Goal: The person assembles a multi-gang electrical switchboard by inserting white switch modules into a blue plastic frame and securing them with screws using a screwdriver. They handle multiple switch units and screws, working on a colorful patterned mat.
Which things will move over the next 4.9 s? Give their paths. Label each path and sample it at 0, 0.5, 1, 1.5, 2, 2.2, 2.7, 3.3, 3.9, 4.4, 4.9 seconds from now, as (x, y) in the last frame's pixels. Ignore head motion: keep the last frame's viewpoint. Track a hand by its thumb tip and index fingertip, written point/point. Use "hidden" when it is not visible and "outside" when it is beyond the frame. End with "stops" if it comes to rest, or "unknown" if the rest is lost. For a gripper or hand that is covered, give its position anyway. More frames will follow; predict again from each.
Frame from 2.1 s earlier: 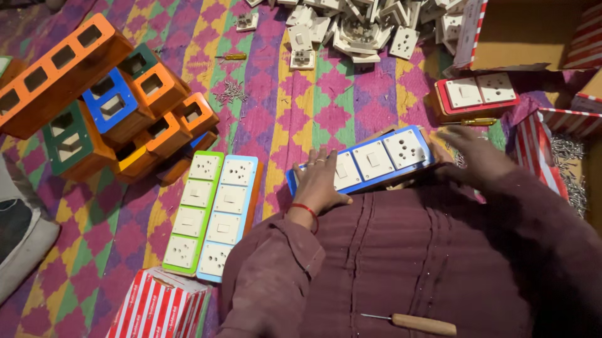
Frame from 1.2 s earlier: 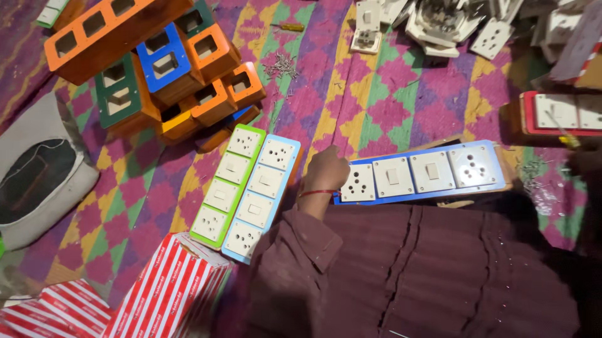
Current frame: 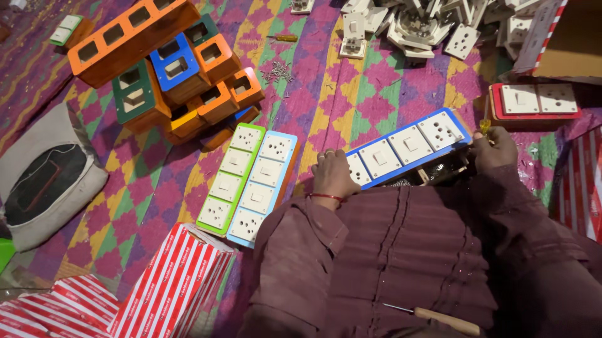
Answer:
white socket module: (356, 170) (347, 156) (390, 149) (392, 149) (408, 158) (406, 158) (407, 160) (419, 167) (385, 154) (417, 149) (404, 157)
yellow-handled screwdriver: (485, 123) (502, 119) (415, 172) (427, 157) (430, 162) (432, 162) (426, 164) (433, 166) (440, 153) (439, 152) (437, 147)
left hand: (357, 185)/(341, 158) (357, 174)/(335, 146) (377, 140)/(378, 132) (397, 143)/(388, 134) (417, 162)/(409, 154) (415, 160)/(408, 150) (415, 163)/(409, 153) (423, 173)/(420, 160) (366, 133)/(379, 132) (430, 172)/(409, 128) (412, 152)/(402, 147)
right hand: (477, 135)/(477, 135) (490, 131)/(489, 129) (424, 194)/(415, 173) (434, 187)/(428, 166) (430, 183)/(427, 173) (429, 180)/(427, 171) (427, 184)/(428, 172) (432, 169)/(426, 170) (435, 171)/(432, 167) (430, 170)/(431, 167) (439, 172)/(436, 157)

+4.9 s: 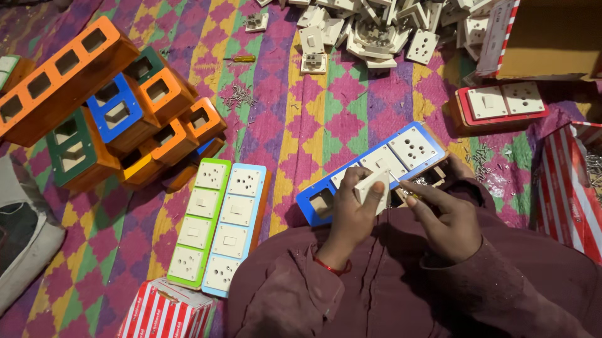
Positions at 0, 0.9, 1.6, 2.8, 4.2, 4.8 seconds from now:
white socket module: (373, 190) (382, 189) (308, 154) (373, 185) (380, 197) (383, 182)
yellow-handled screwdriver: (403, 186) (411, 199) (414, 199) (393, 188) (423, 181) (413, 186)
left hand: (380, 184)/(370, 176) (396, 197)/(380, 181) (320, 158)/(302, 145) (382, 195)/(366, 167) (379, 189)/(382, 178) (371, 183)/(365, 158)
right hand: (411, 202)/(406, 184) (415, 197)/(408, 188) (427, 211)/(412, 202) (405, 210)/(401, 192) (419, 194)/(420, 186) (402, 200)/(400, 204)

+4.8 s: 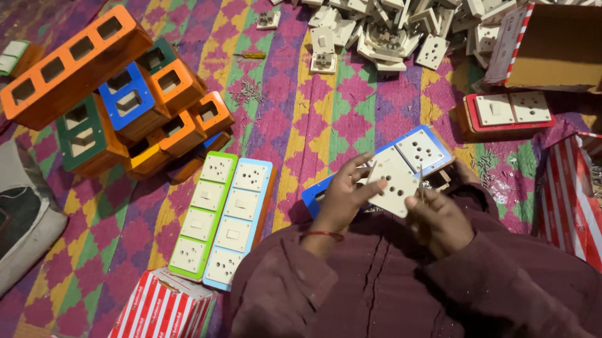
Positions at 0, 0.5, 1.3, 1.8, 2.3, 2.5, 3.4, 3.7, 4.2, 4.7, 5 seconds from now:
white socket module: (392, 181) (377, 182) (395, 196) (393, 191) (398, 192) (397, 193) (398, 192) (397, 194) (350, 166) (375, 188) (380, 190)
yellow-handled screwdriver: (421, 186) (424, 202) (422, 201) (411, 196) (417, 197) (418, 196) (414, 198) (411, 200) (432, 193) (416, 197) (417, 201)
left hand: (380, 182)/(374, 156) (380, 173)/(371, 165) (408, 200)/(399, 183) (402, 197)/(397, 177) (407, 196)/(402, 177) (406, 196)/(402, 179) (404, 194)/(400, 178) (405, 198)/(402, 182) (357, 161)/(350, 157) (379, 175)/(377, 171) (389, 185)/(381, 176)
right hand: (410, 200)/(407, 204) (418, 213)/(419, 186) (432, 208)/(421, 196) (420, 204)/(414, 194) (426, 202)/(419, 198) (425, 204)/(424, 192) (411, 211)/(418, 192) (413, 215)/(411, 199) (422, 201)/(424, 174) (426, 216)/(420, 190) (420, 214)/(415, 193)

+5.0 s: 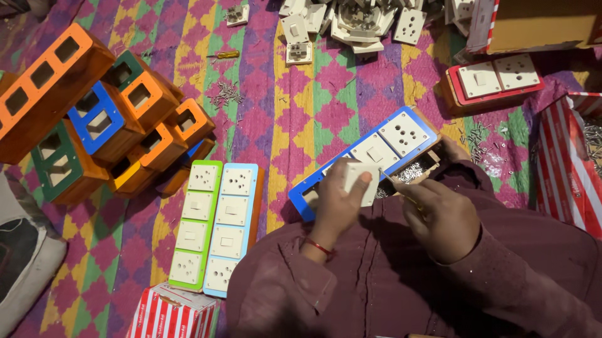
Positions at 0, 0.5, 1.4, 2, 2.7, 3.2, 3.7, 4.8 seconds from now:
white socket module: (363, 182) (367, 183) (363, 180) (353, 180) (366, 184) (363, 185) (355, 188) (382, 197)
yellow-handled screwdriver: (399, 190) (394, 184) (377, 176) (388, 186) (379, 184) (384, 191) (406, 184) (395, 191)
left hand: (371, 176)/(363, 167) (377, 186)/(367, 169) (372, 182)/(363, 166) (367, 170)/(355, 169) (376, 184)/(365, 172) (372, 188)/(365, 177) (356, 177)/(356, 169) (396, 197)/(384, 190)
right hand: (404, 203)/(396, 182) (413, 184)/(404, 190) (389, 196)/(385, 182) (390, 194)/(387, 177) (397, 192)/(392, 183) (402, 190)/(393, 194) (423, 198)/(416, 176) (395, 199)/(395, 191)

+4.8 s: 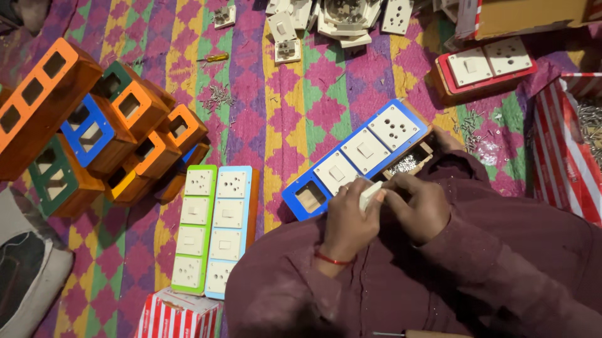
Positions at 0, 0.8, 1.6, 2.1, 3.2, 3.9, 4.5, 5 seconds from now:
blue-framed switchboard: (357, 160) (357, 160) (357, 160) (357, 160) (349, 157) (357, 156) (347, 148) (347, 141)
white socket module: (371, 195) (345, 177) (361, 176) (337, 179) (313, 188) (318, 187) (310, 186) (314, 180)
yellow-handled screwdriver: (389, 187) (380, 175) (484, 135) stops
left hand: (384, 195)/(372, 188) (351, 175)/(339, 164) (338, 181)/(340, 172) (274, 179)/(279, 175) (304, 197)/(295, 181) (333, 196)/(316, 158) (308, 173)/(286, 168) (302, 181)/(284, 166)
right hand: (385, 196)/(385, 189) (393, 192)/(395, 173) (387, 188)/(377, 178) (335, 162)/(332, 158) (343, 233)/(341, 216) (414, 138)/(415, 136) (405, 114)/(410, 102) (396, 162)/(394, 153)

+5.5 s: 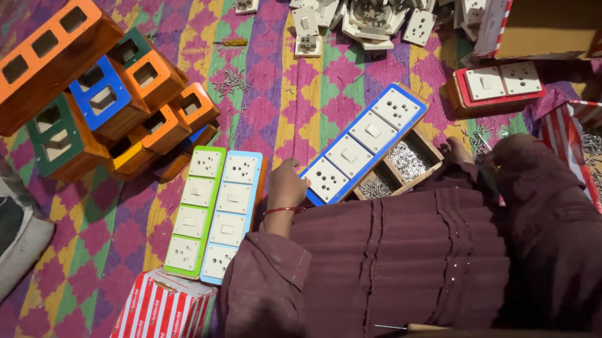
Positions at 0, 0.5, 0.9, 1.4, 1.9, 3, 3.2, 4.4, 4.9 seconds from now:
handful of screws: hidden hidden hidden outside (439, 208) (350, 209) (285, 183) (273, 180) (275, 179)
single small screw: hidden hidden hidden hidden hidden (351, 206) (351, 192) (332, 190) (327, 198)
left hand: (309, 182)/(296, 163) (299, 172)/(291, 159) (310, 168)/(296, 157) (312, 155)/(302, 144) (366, 200)/(393, 204) (333, 190)/(353, 178) (265, 169)/(277, 160) (253, 165)/(269, 156) (254, 164)/(271, 156)
right hand: (497, 150)/(502, 148) outside (571, 191)/(586, 179) outside (445, 186)/(438, 189) (360, 213)/(356, 202) (356, 195)/(359, 190) (334, 193)/(335, 185) (331, 207)/(325, 195)

